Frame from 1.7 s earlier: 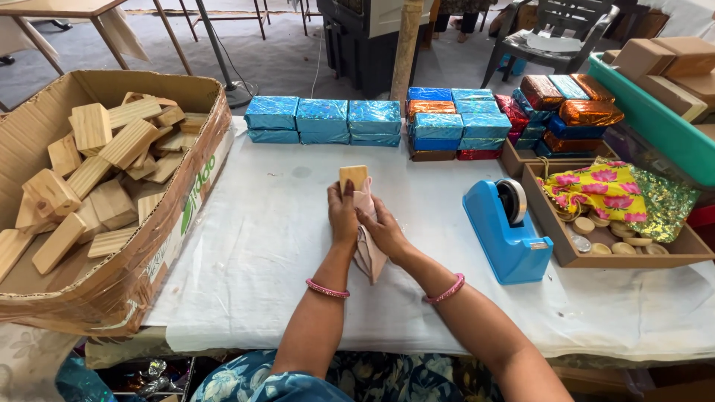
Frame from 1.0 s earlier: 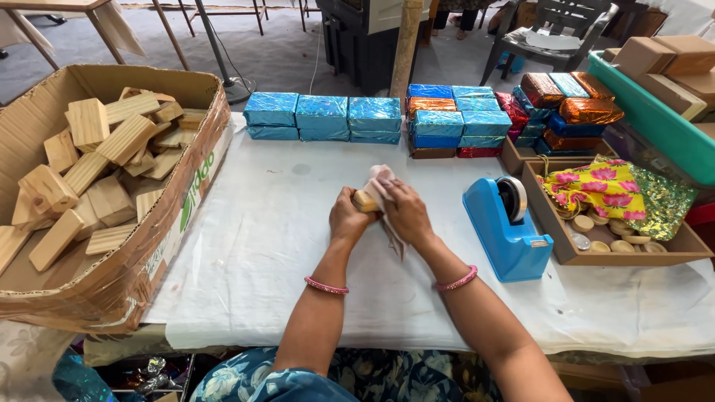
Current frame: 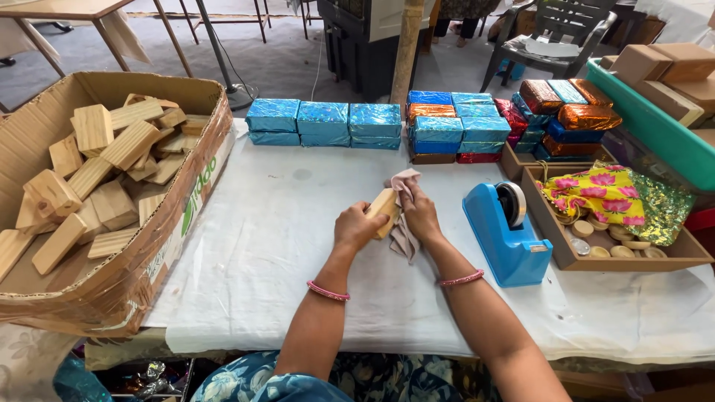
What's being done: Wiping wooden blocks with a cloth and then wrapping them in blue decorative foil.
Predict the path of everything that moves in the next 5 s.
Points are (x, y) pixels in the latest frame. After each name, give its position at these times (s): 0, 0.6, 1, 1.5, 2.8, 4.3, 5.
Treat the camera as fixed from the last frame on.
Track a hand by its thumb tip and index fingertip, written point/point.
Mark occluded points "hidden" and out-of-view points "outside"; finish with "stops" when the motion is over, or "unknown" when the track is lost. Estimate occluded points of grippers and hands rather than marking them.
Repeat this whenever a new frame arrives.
plain wooden block: (383, 211) (377, 199) (351, 181) (363, 178) (381, 211) (382, 213) (374, 195)
pale pink cloth: (403, 212) (401, 167) (344, 203) (373, 192) (396, 195) (385, 198) (382, 215)
left hand: (384, 218)/(371, 208) (368, 188)/(376, 181) (348, 186)/(363, 177) (357, 185)/(370, 175) (372, 195)/(383, 185) (385, 219)/(374, 204) (381, 202)/(377, 194)
right hand: (403, 190)/(405, 178) (385, 191)/(400, 164) (351, 230)/(345, 215) (368, 214)/(385, 178) (396, 186)/(407, 164) (392, 195)/(393, 195) (399, 184)/(388, 180)

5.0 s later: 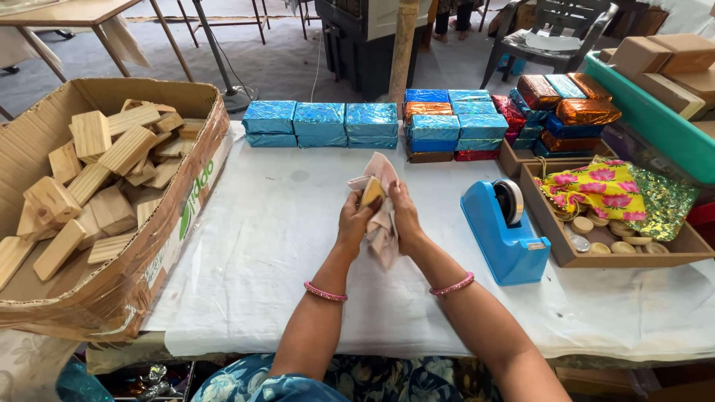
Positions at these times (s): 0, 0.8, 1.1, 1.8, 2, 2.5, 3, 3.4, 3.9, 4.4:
plain wooden block: (372, 193) (372, 192) (376, 192) (385, 190) (391, 198) (392, 207) (329, 180) (379, 202) (377, 210) (352, 176)
pale pink cloth: (381, 212) (399, 188) (357, 185) (396, 211) (417, 162) (427, 158) (360, 235) (390, 193) (385, 192) (357, 213)
left hand: (379, 200)/(375, 191) (377, 198)/(355, 183) (381, 206)/(362, 188) (376, 193)/(373, 175) (376, 191)/(387, 179) (387, 195)/(397, 186) (313, 181)/(329, 175) (369, 192)/(380, 182) (366, 191)/(376, 177) (331, 180)/(348, 172)
right hand: (396, 181)/(385, 177) (397, 187)/(397, 171) (365, 208)/(363, 186) (412, 175)/(408, 165) (408, 178)/(419, 153) (407, 180)/(425, 155) (370, 228)/(366, 226) (386, 193)/(403, 176) (372, 201)/(383, 169) (360, 216)/(351, 188)

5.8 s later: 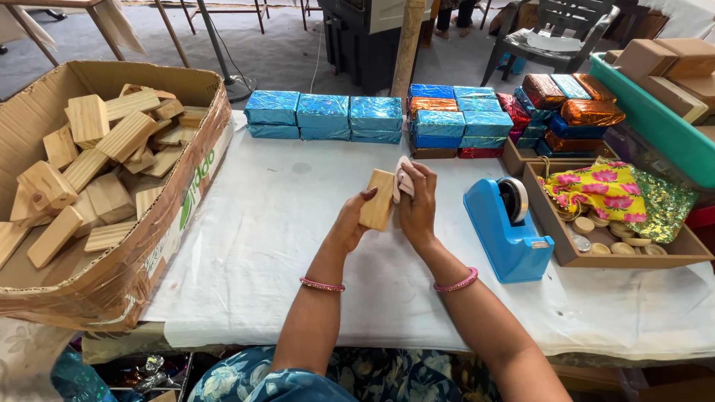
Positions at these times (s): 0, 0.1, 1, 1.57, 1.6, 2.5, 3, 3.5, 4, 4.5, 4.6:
plain wooden block: (378, 200) (372, 194) (364, 189) (368, 191) (369, 193) (352, 177) (364, 193) (377, 209) (386, 201) stops
pale pink cloth: (403, 180) (392, 182) (375, 193) (376, 191) (380, 188) (369, 201) (388, 198) (392, 193) (400, 205) stops
left hand: (371, 188)/(382, 192) (368, 186)/(380, 188) (347, 180)/(358, 169) (354, 186)/(366, 169) (358, 187)/(369, 169) (307, 182)/(349, 166) (393, 214)/(382, 184) (393, 221)/(382, 194) (387, 221)/(380, 185) (385, 221)/(383, 193) (379, 219)/(379, 195)
right hand: (407, 185)/(405, 163) (397, 195)/(397, 169) (367, 208)/(364, 185) (371, 208)/(363, 188) (376, 203)/(369, 182) (362, 237)/(342, 217) (389, 196)/(387, 176) (384, 187)/(392, 172) (400, 173)/(394, 175) (409, 171)/(398, 173) (420, 173)/(401, 169)

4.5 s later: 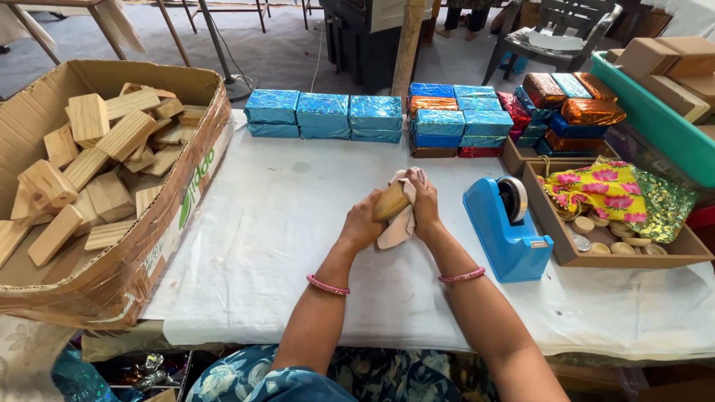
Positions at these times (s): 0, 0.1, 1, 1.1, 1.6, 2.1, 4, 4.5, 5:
plain wooden block: (391, 201) (390, 197) (362, 191) (367, 199) (374, 205) (382, 203) (347, 217) (334, 224) (334, 224)
pale pink cloth: (401, 212) (400, 209) (393, 198) (393, 200) (387, 197) (399, 210) hidden (421, 201) (421, 201)
blue and silver foil sheet: hidden hidden hidden hidden hidden hidden outside outside (161, 281)
left hand: (387, 221)/(386, 193) (381, 220)/(382, 196) (377, 196)/(349, 175) (379, 207)/(358, 190) (383, 215)/(372, 202) (389, 215)/(376, 201) outside outside (164, 319)/(149, 293)
right hand: (412, 171)/(401, 174) (422, 174)/(403, 169) (394, 201)/(384, 175) (395, 203)/(384, 179) (384, 196)/(391, 175) (406, 178)/(394, 178) (348, 239)/(348, 229) outside (217, 306)/(204, 295)

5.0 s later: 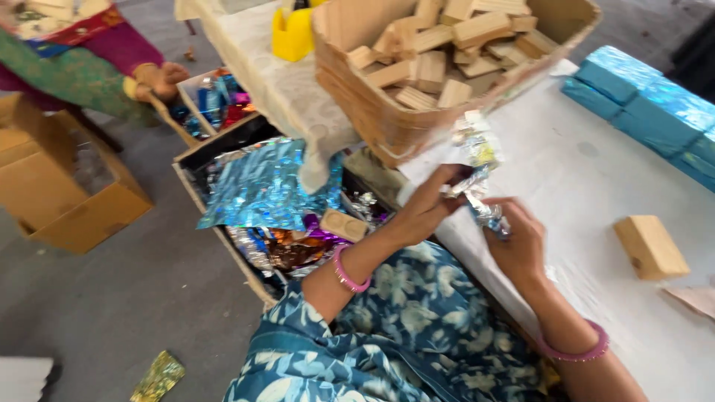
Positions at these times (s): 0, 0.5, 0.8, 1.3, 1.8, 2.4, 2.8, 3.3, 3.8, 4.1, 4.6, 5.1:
plain wooden block: (650, 247) (650, 247) (698, 284) (639, 260) (643, 268) (638, 256) (635, 263) (639, 266) stops
blue and silver foil sheet: (477, 173) (609, 210) (589, 240) (622, 247) (653, 257) (653, 241) (644, 257) (652, 243) (648, 249) (655, 243) (650, 246) (641, 231)
left hand: (465, 201)/(469, 175) (593, 199)/(582, 172) (579, 225)/(582, 183) (597, 218)/(596, 177) (627, 256)/(623, 244) (616, 256)/(620, 237) (622, 253)/(614, 238) (623, 246)/(616, 235) (624, 238)/(620, 231) (626, 237)/(623, 226) (593, 221)/(598, 211) (636, 252)/(639, 244)
right hand: (484, 223)/(485, 208) (631, 276)/(666, 244) (665, 290)/outside (618, 282)/(659, 253) (621, 279)/(653, 252) (623, 295)/(657, 269) (656, 274)/(677, 281) (675, 273)/(681, 271) (695, 282)/(708, 273) (617, 263)/(638, 242) (622, 272)/(662, 240) (656, 258)/(691, 236)

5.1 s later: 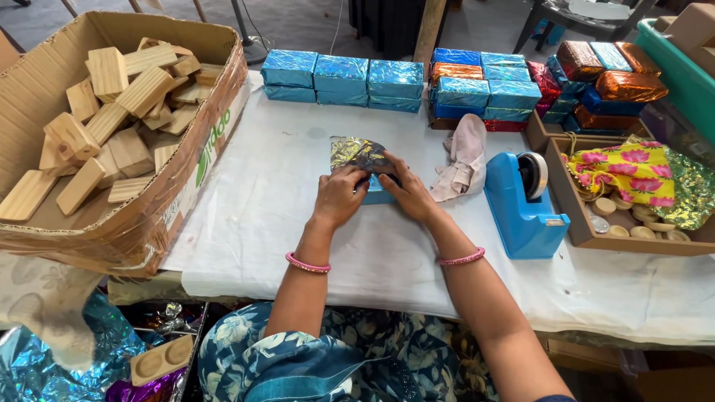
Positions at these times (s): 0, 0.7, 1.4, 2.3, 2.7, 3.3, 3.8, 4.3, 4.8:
plain wooden block: (374, 189) (378, 199) (375, 200) (373, 201) (377, 197) (373, 191) (376, 207) (376, 200) (370, 195)
blue and silver foil sheet: (361, 168) (376, 191) (373, 193) (372, 194) (376, 191) (371, 189) (374, 202) (374, 196) (366, 186)
left hand: (369, 183)/(367, 176) (366, 187)/(366, 181) (368, 189)/(351, 165) (359, 185)/(362, 178) (357, 182)/(359, 179) (354, 182)/(364, 173) (360, 189)/(359, 186) (360, 183)/(358, 182) (348, 164)/(338, 162)
right hand: (380, 179)/(384, 150) (391, 179)/(391, 179) (387, 189)/(383, 164) (384, 187)/(384, 165) (394, 187)/(387, 164) (402, 189)/(386, 175) (394, 191)/(388, 184) (405, 182)/(399, 157) (371, 198)/(368, 187)

